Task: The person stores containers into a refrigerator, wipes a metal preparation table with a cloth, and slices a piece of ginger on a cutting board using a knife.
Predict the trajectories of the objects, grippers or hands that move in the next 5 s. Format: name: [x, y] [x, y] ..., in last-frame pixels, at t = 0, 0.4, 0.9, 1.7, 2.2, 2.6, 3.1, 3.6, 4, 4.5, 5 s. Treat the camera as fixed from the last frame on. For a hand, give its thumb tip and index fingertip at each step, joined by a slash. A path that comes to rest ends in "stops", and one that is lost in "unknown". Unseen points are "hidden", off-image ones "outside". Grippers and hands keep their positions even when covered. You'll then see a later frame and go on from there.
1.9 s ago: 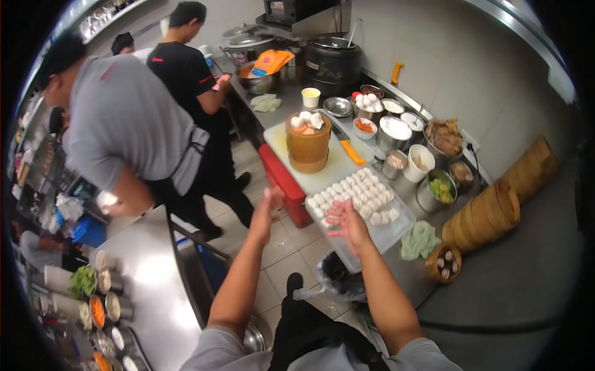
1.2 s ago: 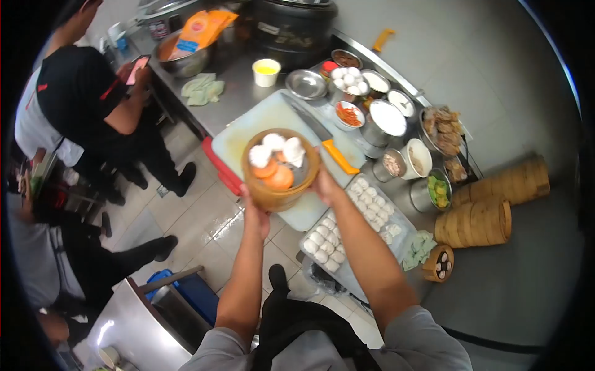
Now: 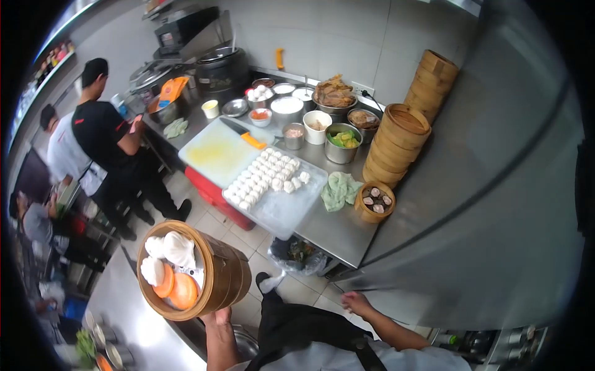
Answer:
stack of bamboo steamers with dumplings and carrot slices: [193, 272] outside outside hidden hidden hidden hidden hidden hidden hidden hidden
grey refrigerator door: [465, 274] [481, 206] [506, 224] hidden hidden hidden hidden hidden hidden hidden hidden
left hand: [192, 289]/[201, 268] outside/[241, 365] outside unknown
right hand: [341, 295]/[341, 297] [475, 329]/[470, 323] [505, 318]/[498, 303] outside unknown

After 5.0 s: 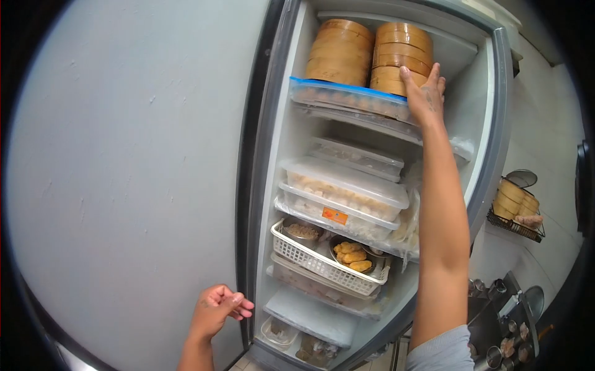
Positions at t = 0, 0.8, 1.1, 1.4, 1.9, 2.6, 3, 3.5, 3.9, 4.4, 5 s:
stack of bamboo steamers with dumplings and carrot slices: [402, 58] [396, 43] hidden hidden hidden hidden hidden hidden hidden hidden hidden
grey refrigerator door: [135, 176] [136, 221] [226, 261] [255, 260] [255, 260] [255, 260] [255, 260] [255, 260] [255, 260] [255, 260] hidden
clear plastic container of dumplings: [190, 256] [190, 256] [190, 256] [190, 256] [190, 256] [190, 256] [188, 255] [185, 256] [182, 258] [157, 291] [111, 370]
clear plastic lid with label: hidden hidden hidden hidden hidden hidden hidden hidden [211, 267] [197, 268] [135, 290]
right hand: [401, 66]/[440, 65] outside outside outside outside [249, 360]/[252, 360] [197, 279]/[193, 282] [192, 281]/[191, 279] [198, 283]/[202, 282] [205, 299]/[206, 298] [168, 290]/[169, 289]

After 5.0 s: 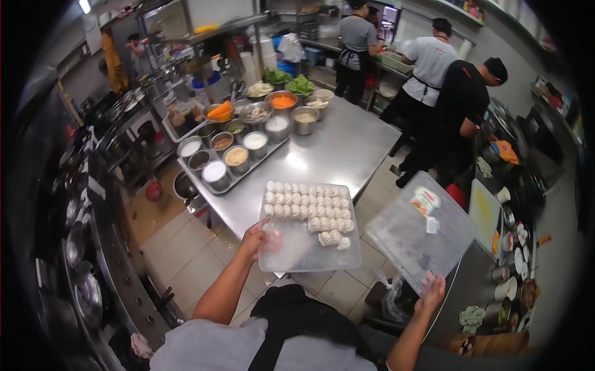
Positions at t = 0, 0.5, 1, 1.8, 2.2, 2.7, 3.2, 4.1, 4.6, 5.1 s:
clear plastic container of dumplings: [309, 225] [281, 229] [290, 227] [291, 232] [286, 231] [288, 228] [289, 230] [275, 291] [293, 355] [221, 285]
clear plastic lid with label: [423, 230] [282, 213] [287, 218] [282, 228] [284, 225] [287, 222] [288, 224] [277, 289] [293, 357] [218, 282]
left hand: [266, 235]/[270, 218] [243, 215]/[246, 208] [252, 232]/[250, 221] [248, 255]/[249, 262] [254, 184]/[251, 185] [259, 177]/[257, 184] [249, 243]/[246, 247] [227, 256]/[257, 254] [236, 298]/[273, 304] [178, 240]/[218, 242]
right hand: [438, 275]/[437, 271] [331, 230]/[327, 228] [337, 247]/[343, 246] [344, 258]/[338, 261] [339, 189]/[340, 197] [329, 184]/[331, 196] [331, 251]/[325, 254] outside unknown

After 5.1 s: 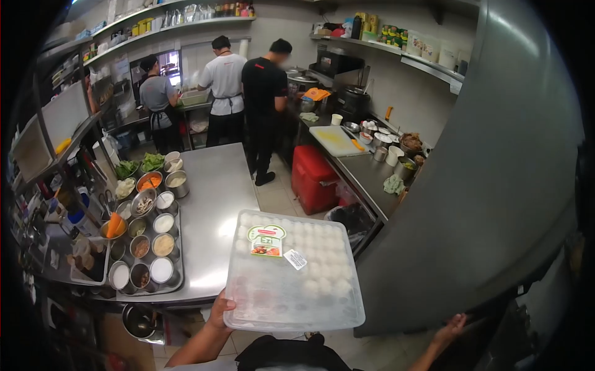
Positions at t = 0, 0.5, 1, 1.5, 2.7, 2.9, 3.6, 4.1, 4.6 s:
grey refrigerator door: [483, 204] [446, 178] [379, 131] [379, 131] [379, 131] [379, 131] [366, 85] [379, 109] [453, 235]
clear plastic container of dumplings: [293, 274] [232, 305] [260, 309] [470, 251] [526, 148] [521, 139] [523, 136] [523, 136] hidden
clear plastic lid with label: [293, 268] [231, 301] [264, 306] [476, 245] [527, 143] [522, 134] [524, 131] [524, 131] hidden
left hand: [231, 302]/[247, 276] [167, 332]/[185, 307] [175, 329]/[190, 313] [375, 240]/[406, 220] [497, 120]/[504, 130] [489, 172]/[491, 177] [280, 160]/[285, 160] [278, 171]/[283, 169] [276, 280]/[285, 267]
right hand: [458, 313]/[461, 309] [357, 293]/[378, 283] [341, 322]/[330, 303] [475, 336]/[504, 272] [537, 153]/[543, 163] [534, 149]/[540, 157] [520, 151]/[526, 151] [365, 320]/[370, 315] [370, 327]/[380, 326]

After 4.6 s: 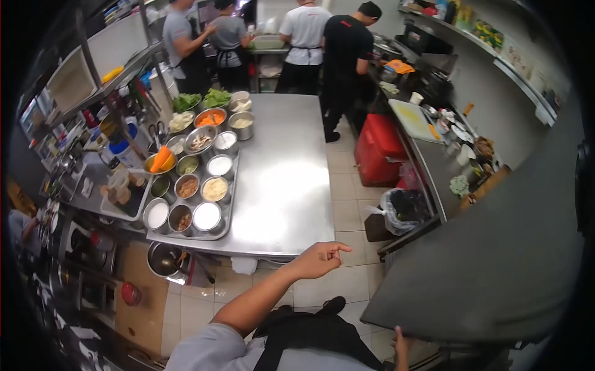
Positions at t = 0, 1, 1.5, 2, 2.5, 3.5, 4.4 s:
crumpled green cloth: [459, 185] [459, 185] [460, 184] [457, 167] hidden hidden hidden
pale green wiping cloth: [390, 88] [390, 88] [390, 88] [390, 88] [390, 88] [293, 133] [290, 195]
left hand: [339, 260]/[352, 248] [357, 192]/[355, 190] [348, 134]/[345, 133] [360, 116]/[355, 116] [365, 93]/[360, 93] [315, 97]/[305, 91] [291, 174]/[286, 185]
right hand: [396, 325]/[404, 327] [412, 294]/[411, 299] [455, 183]/[464, 186] [454, 154]/[461, 157] [394, 85]/[396, 82] [323, 91]/[316, 89] [312, 111]/[304, 108]

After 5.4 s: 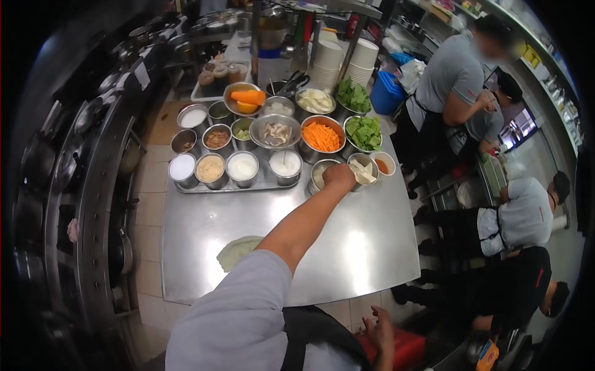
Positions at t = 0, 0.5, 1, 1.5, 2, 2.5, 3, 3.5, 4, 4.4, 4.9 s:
steel bowl of sliced mushrooms: [275, 133] [275, 133] [275, 133] [275, 133] [274, 130] [271, 114] [274, 131] [259, 105] [263, 204] [320, 249] [324, 249]
left hand: [349, 171]/[344, 173] [361, 181]/[357, 181] [358, 276]/[360, 270] [255, 125]/[247, 125] [252, 124]/[249, 121] [250, 108]/[246, 109] [257, 121]/[251, 119] [241, 106]/[238, 109] [239, 191]/[239, 187] [300, 231]/[292, 228] [232, 99]/[226, 107]
right hand: [364, 317]/[373, 306] [375, 320]/[384, 309] [387, 297]/[392, 285] [353, 297]/[359, 285] [340, 300]/[349, 288] [338, 300]/[347, 289] [337, 302]/[347, 292] [338, 300]/[347, 290] [326, 294]/[334, 281] [328, 282]/[344, 264] [340, 293]/[349, 284]

